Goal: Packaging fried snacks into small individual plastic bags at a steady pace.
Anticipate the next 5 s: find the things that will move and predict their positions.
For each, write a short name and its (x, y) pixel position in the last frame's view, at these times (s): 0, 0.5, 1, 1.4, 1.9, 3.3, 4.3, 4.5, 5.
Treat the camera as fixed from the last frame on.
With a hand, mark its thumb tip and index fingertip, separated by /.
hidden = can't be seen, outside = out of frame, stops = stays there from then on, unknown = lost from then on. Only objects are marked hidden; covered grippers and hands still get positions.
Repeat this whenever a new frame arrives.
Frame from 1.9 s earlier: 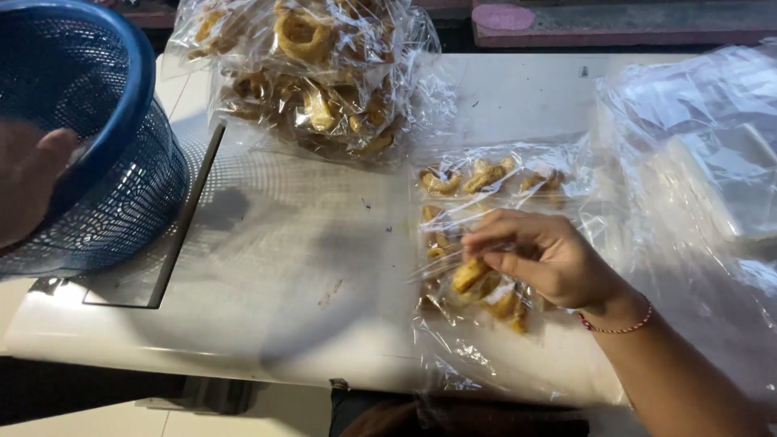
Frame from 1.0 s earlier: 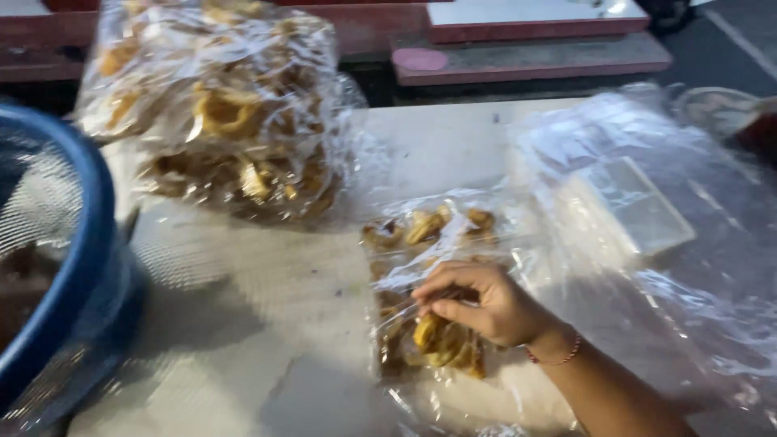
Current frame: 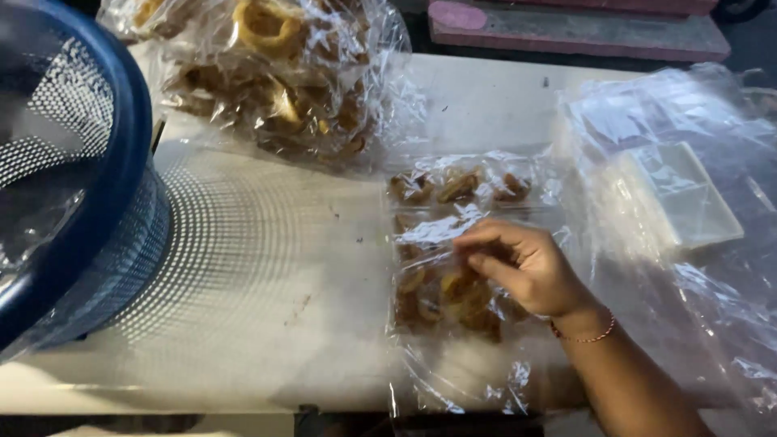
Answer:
blue plastic mesh basket: (67, 182) (67, 182) (67, 182) (67, 182) (67, 182) (26, 160) (116, 176) stops
small clear bag of golden fried rings: (464, 286) (478, 284) (472, 286) (471, 285) (470, 283) (471, 280) (462, 257) (450, 269) (441, 288)
bunch of small clear snack bags: hidden (285, 298) (257, 291) (241, 257) stops
right hand: (470, 259)/(455, 246) (491, 251)/(476, 238) (483, 255)/(467, 242) (483, 258)/(467, 243) (483, 255)/(466, 240) (478, 251)/(465, 235) (486, 248)/(481, 222) (522, 241)/(510, 209) (476, 257)/(479, 230)

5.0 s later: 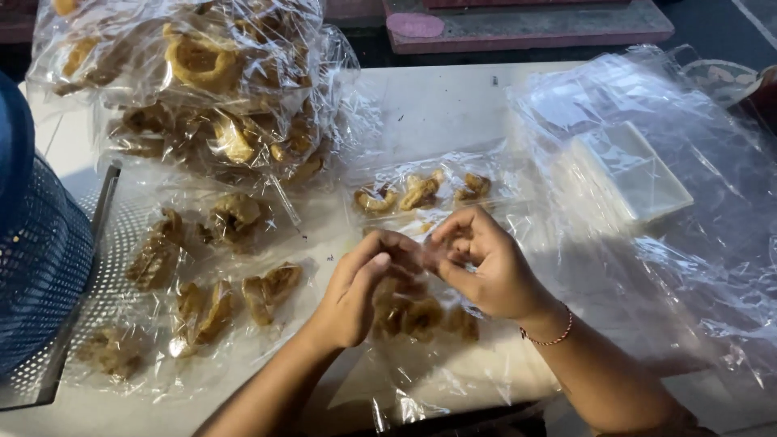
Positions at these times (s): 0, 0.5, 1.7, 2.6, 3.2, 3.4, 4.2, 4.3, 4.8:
small clear bag of golden fried rings: (408, 297) (437, 306) (422, 305) (421, 297) (422, 302) (424, 299) (422, 297) (422, 295) (417, 292)
left hand: (390, 248)/(418, 247) (413, 259)/(411, 256) (399, 263)/(406, 266) (399, 269)/(404, 266) (405, 265)/(406, 265) (410, 272)/(406, 272) (411, 273)/(410, 273) (410, 270)/(409, 267) (412, 274)/(413, 281)
right hand: (439, 262)/(438, 236) (451, 234)/(441, 209) (436, 262)/(434, 258) (442, 263)/(441, 258) (436, 264)/(433, 259) (435, 262)/(435, 265) (431, 271)/(431, 272) (433, 271)/(432, 266) (431, 269)/(428, 280)

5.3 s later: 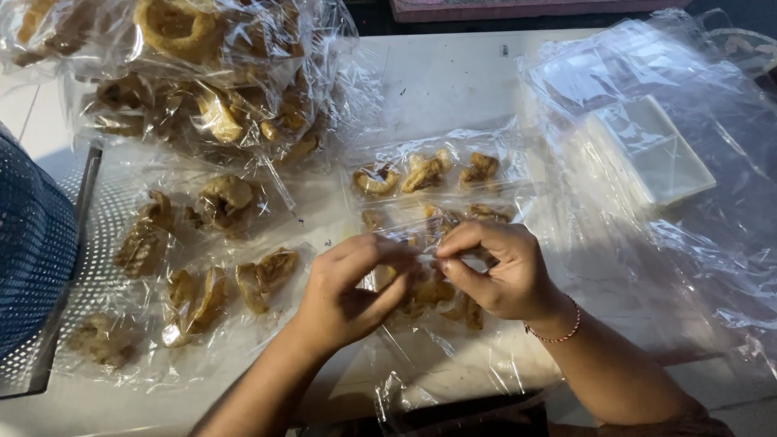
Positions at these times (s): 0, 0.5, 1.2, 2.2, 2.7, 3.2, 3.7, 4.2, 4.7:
small clear bag of golden fried rings: (426, 288) (424, 288) (425, 287) (424, 287) (426, 283) (428, 283) (416, 273) (517, 298) (519, 304)
left hand: (414, 265)/(419, 257) (418, 269)/(416, 271) (408, 260)/(413, 260) (410, 269)/(408, 267) (408, 258)/(412, 263) (406, 259)/(409, 256) (407, 260)/(402, 260) (434, 323)/(416, 283) (433, 386)/(435, 376)
right hand: (442, 261)/(441, 259) (437, 268)/(439, 265) (443, 254)/(445, 252) (444, 266)/(441, 262) (441, 258)/(442, 255) (440, 256)/(435, 247) (439, 273)/(428, 265) (557, 278)/(539, 251) unknown

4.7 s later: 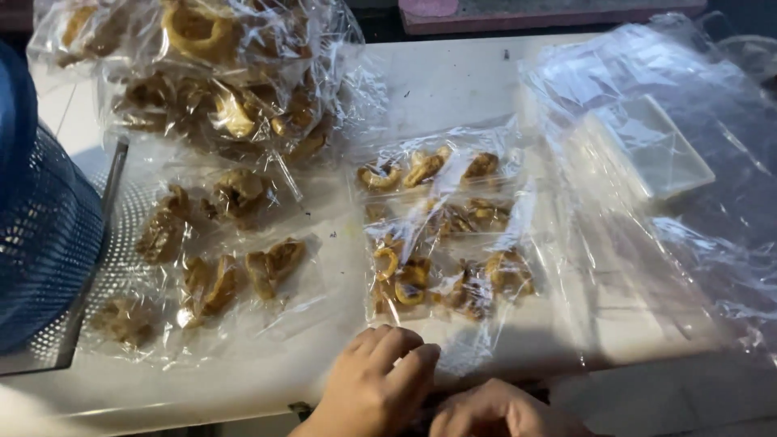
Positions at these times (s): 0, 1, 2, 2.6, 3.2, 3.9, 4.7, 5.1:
small clear bag of golden fried rings: (507, 272) (507, 272) (507, 272) (507, 272) (507, 272) (481, 273) (485, 283) (485, 283)
large clear bag holding rows of snack packets: (439, 249) (440, 246) (431, 240) (436, 243) (424, 238) (423, 248) stops
small clear bag with a pale fried snack: (240, 193) (240, 193) (240, 193) (240, 193) (240, 193) (238, 195) (393, 263) (419, 265)
left hand: (428, 362)/(430, 352) (484, 346)/(497, 334) (486, 338)/(498, 324) (446, 307)/(395, 223) (411, 276)/(384, 224) (299, 218)/(258, 173) (405, 221)/(407, 212) (414, 234)/(403, 191)

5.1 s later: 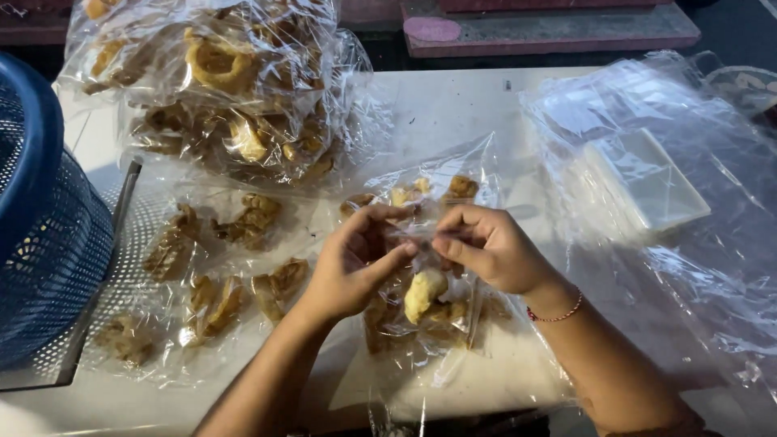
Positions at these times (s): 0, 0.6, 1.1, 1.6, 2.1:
left hand: (421, 261)/(411, 218) (417, 249)/(417, 232) (419, 253)/(419, 236) (407, 249)/(412, 251) (404, 243)/(407, 241)

